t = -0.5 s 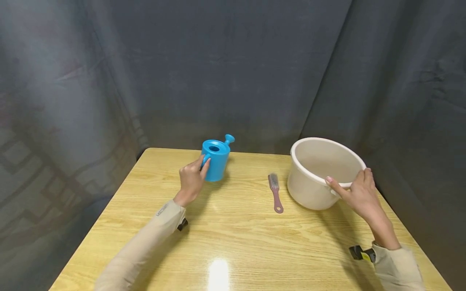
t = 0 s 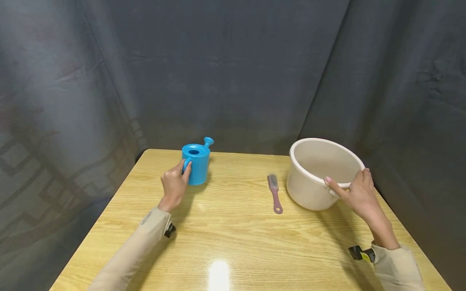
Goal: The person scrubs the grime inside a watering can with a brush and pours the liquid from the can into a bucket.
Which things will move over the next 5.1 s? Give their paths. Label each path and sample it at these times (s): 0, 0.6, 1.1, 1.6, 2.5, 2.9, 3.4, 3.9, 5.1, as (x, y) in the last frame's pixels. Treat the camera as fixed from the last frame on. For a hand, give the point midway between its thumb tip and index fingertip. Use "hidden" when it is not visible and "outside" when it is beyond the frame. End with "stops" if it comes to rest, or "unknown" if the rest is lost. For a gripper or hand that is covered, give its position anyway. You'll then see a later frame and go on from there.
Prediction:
blue watering can: (196, 164) (188, 168) (184, 170) stops
left hand: (190, 164) (181, 170) (177, 172) (177, 180) (175, 186) (174, 181) (170, 176) (170, 171) (194, 178)
right hand: (349, 175) (348, 175) (349, 175) (348, 175) (348, 176) (350, 175) (347, 175) (341, 175) (309, 172)

